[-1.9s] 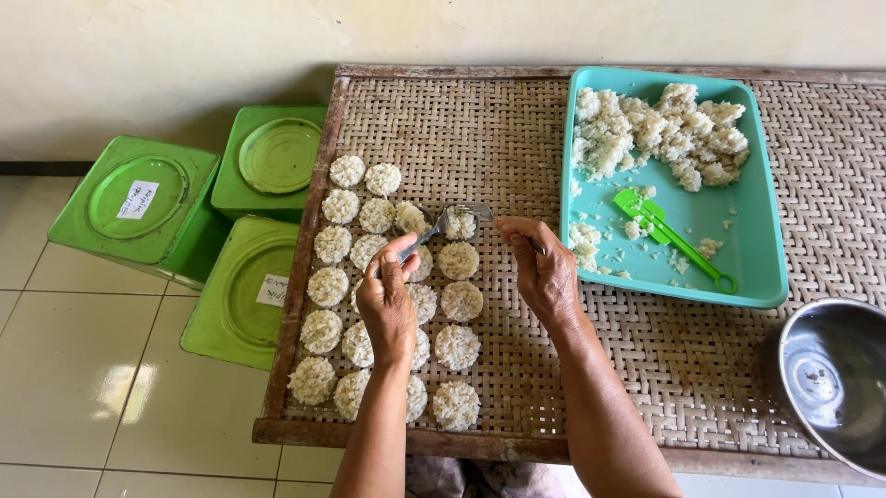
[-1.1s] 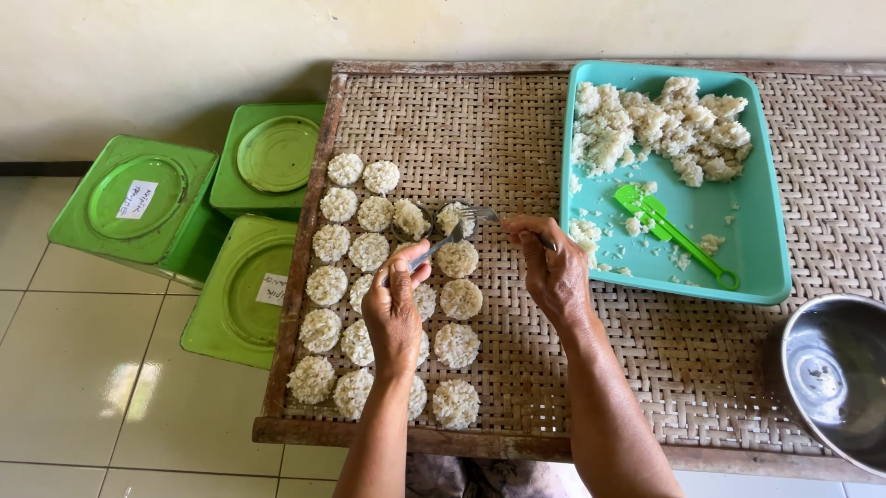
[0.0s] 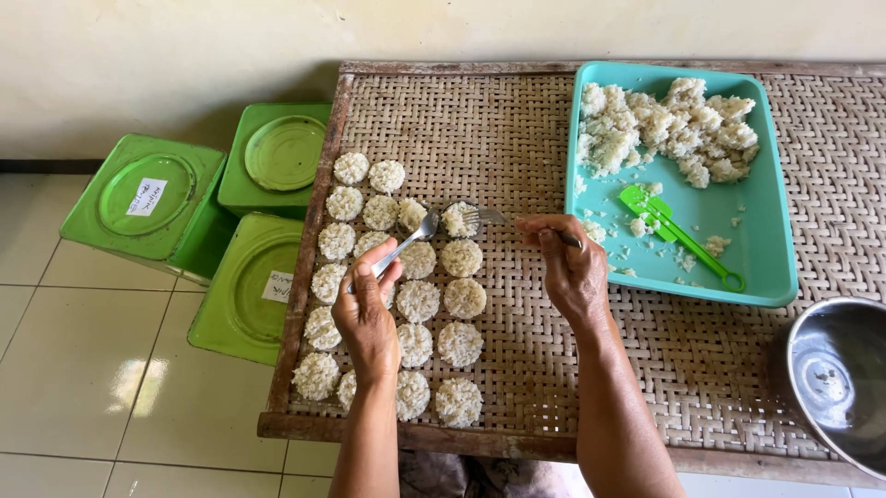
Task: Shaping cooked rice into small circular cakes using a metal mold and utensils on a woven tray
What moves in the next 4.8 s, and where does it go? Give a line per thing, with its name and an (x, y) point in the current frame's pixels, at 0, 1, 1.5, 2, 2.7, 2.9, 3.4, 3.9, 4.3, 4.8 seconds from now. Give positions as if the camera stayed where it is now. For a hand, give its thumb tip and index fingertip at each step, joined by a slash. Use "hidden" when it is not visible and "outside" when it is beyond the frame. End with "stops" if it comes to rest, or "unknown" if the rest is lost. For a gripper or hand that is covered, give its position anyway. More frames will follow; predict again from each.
metal fork: (400, 248) (417, 251) (411, 256) (417, 255) (410, 253) (410, 257) (397, 260) (380, 260) stops
metal fork: (521, 225) (510, 222) (509, 226) (501, 230) (514, 228) (508, 224) (489, 230) (475, 230) (489, 225) (486, 234)
left hand: (364, 263)/(385, 244) (388, 266)/(407, 248) (377, 273)/(398, 253) (383, 270)/(405, 251) (377, 271)/(397, 253) (384, 271)/(403, 253) (367, 274)/(389, 256) (350, 276)/(373, 255) stops
right hand: (545, 227)/(529, 226) (530, 227)/(517, 229) (529, 226)/(517, 228) (524, 231)/(510, 231) (545, 225)/(529, 227) (537, 227)/(523, 228) (510, 234)/(495, 235) (494, 236)/(484, 237) (519, 232)/(504, 231) (516, 235)/(503, 238)

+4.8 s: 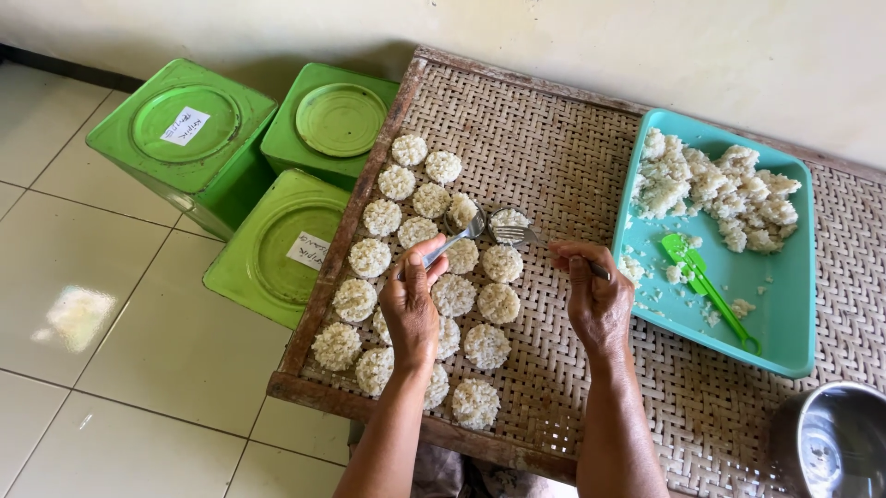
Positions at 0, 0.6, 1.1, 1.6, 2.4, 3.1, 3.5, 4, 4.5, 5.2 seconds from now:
metal fork: (447, 245) (446, 246) (470, 247) (461, 243) (435, 232) (433, 240) (431, 241) (440, 241) (428, 232) (425, 224)
metal fork: (548, 245) (539, 239) (575, 242) (571, 235) (522, 222) (520, 226) (519, 228) (514, 238) (509, 222) (521, 214)
left hand: (414, 255)/(436, 241) (415, 256)/(439, 240) (446, 252)/(465, 240) (431, 249)/(452, 236) (403, 235)/(426, 222) (398, 246)/(420, 237) (394, 252)/(416, 241) (408, 246)/(429, 236) (397, 242)/(419, 230) (394, 231)/(415, 219)
right hand: (580, 252)/(564, 252) (560, 249)/(547, 247) (604, 249)/(586, 247) (598, 244)/(581, 238) (540, 230)/(526, 227) (542, 234)/(529, 232) (539, 233)/(526, 232) (537, 237)/(520, 237) (527, 234)/(515, 231) (537, 230)/(525, 226)

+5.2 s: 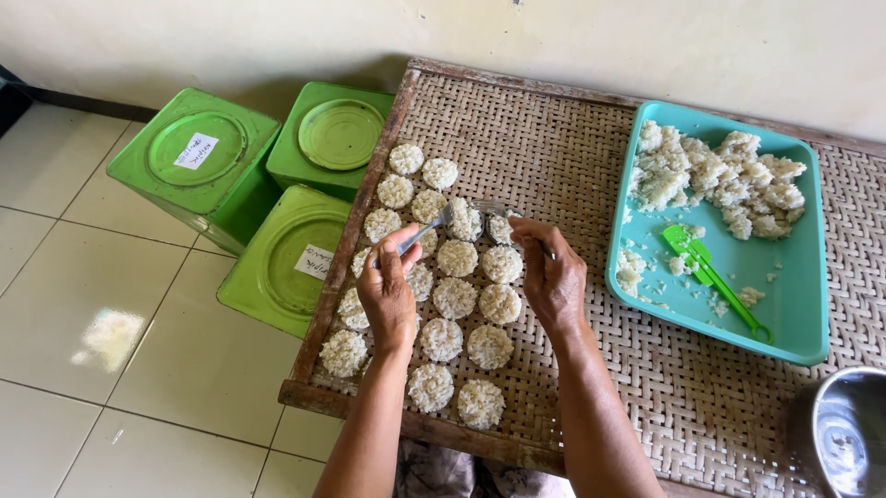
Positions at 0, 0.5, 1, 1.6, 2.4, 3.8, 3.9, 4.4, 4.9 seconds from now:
left hand: (389, 243)/(410, 230) (403, 229)/(423, 221) (405, 231)/(426, 224) (390, 235)/(410, 223) (398, 240)/(417, 229) (401, 239)/(419, 230) (393, 240)/(413, 228) (388, 252)/(409, 241) (391, 247)/(412, 237)

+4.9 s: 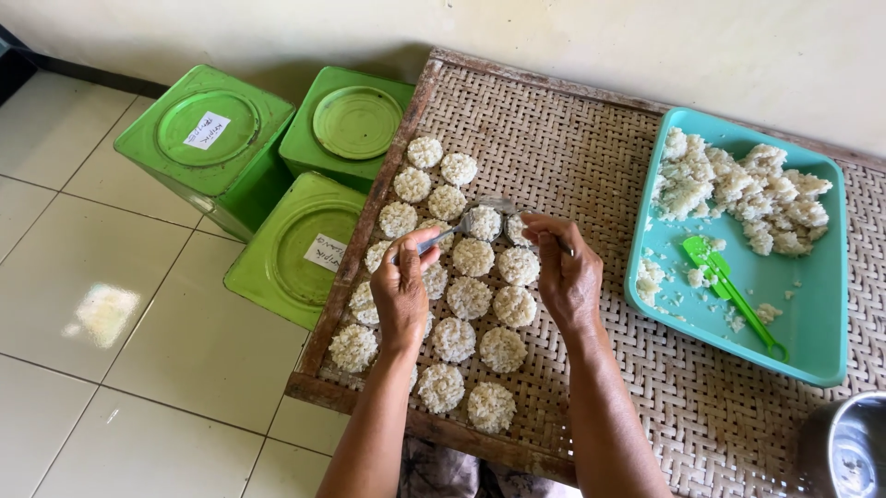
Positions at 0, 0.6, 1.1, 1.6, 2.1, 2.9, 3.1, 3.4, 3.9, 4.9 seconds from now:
metal fork: (436, 239) (440, 244) (436, 246) (422, 238) (427, 235) (433, 232) (428, 227) (426, 229) (436, 241) (456, 250)
metal fork: (526, 219) (535, 228) (541, 229) (531, 225) (515, 226) (530, 228) (527, 231) (516, 233) (527, 232) (550, 234)
left hand: (410, 240)/(432, 231) (407, 248)/(428, 240) (401, 250)/(423, 242) (385, 244)/(409, 232) (396, 240)/(418, 230) (407, 236)/(427, 226) (395, 236)/(417, 223) (391, 238)/(414, 227) (407, 245)/(428, 235) (424, 252)/(446, 243)
right hand: (544, 227)/(529, 226) (557, 230)/(543, 230) (568, 230)/(553, 232) (554, 233)/(539, 231) (530, 232)/(520, 231) (552, 229)/(538, 229) (552, 234)/(537, 234) (534, 235)/(520, 233) (552, 232)/(537, 232) (575, 231)/(558, 233)

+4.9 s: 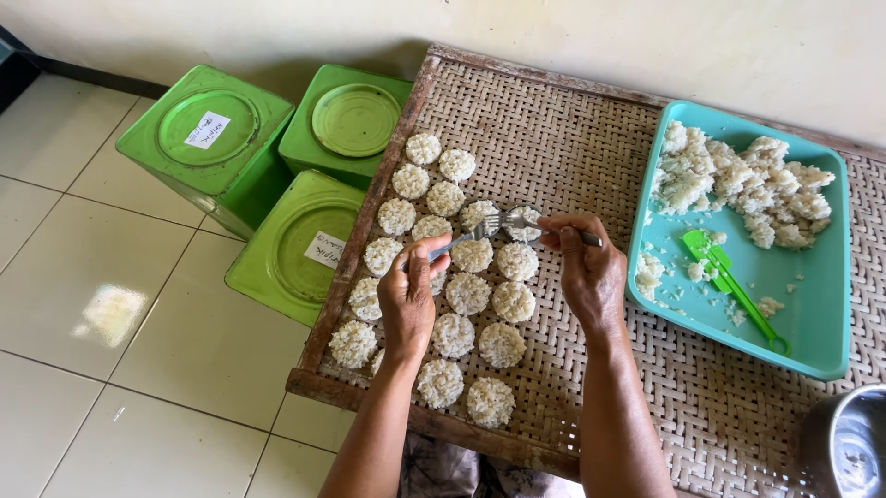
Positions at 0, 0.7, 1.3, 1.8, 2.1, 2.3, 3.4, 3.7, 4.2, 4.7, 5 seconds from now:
metal fork: (451, 245) (436, 228) (435, 230) (443, 243) (439, 242) (442, 251) (438, 279) (435, 280) (432, 282) (431, 252) (432, 235)
metal fork: (545, 228) (530, 217) (535, 217) (540, 227) (536, 231) (609, 221) (726, 287) (744, 278) (771, 280) (675, 241) (537, 222)
left hand: (419, 248)/(442, 239) (413, 229)/(432, 220) (407, 232)/(427, 221) (410, 249)/(433, 240) (400, 252)/(422, 234) (401, 265)/(424, 243) (396, 290)/(417, 268) (394, 291)/(416, 268) (392, 297)/(419, 274) (395, 261)/(415, 237) (397, 244)/(419, 225)
right hand: (570, 225)/(553, 227) (547, 226)/(536, 226) (555, 222)/(539, 221) (563, 227)/(548, 227) (554, 233)/(543, 232) (639, 226)/(617, 221) (767, 289)/(747, 282) (795, 286)/(780, 277) (824, 288)/(816, 283) (738, 248)/(719, 244) (555, 230)/(541, 226)

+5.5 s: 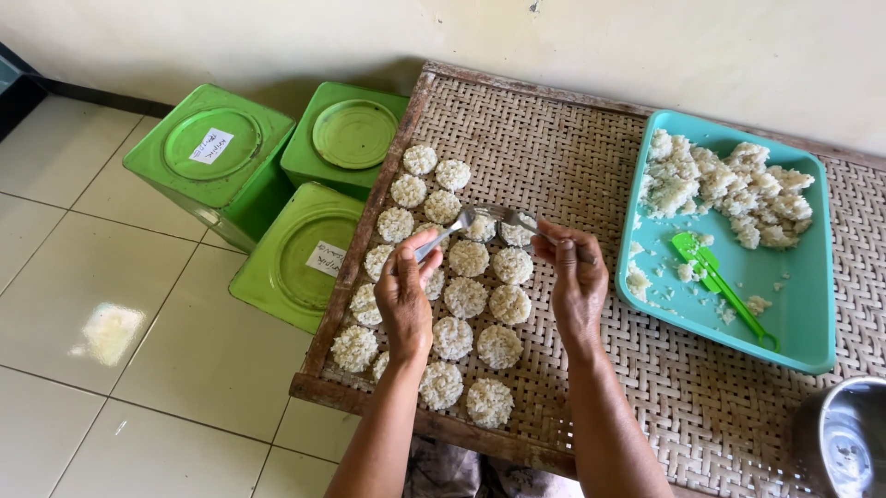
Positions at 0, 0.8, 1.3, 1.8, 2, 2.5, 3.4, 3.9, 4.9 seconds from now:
metal fork: (541, 232) (552, 235) (539, 232) (538, 234) (540, 238) (534, 225) (532, 231) (552, 247) (551, 243)

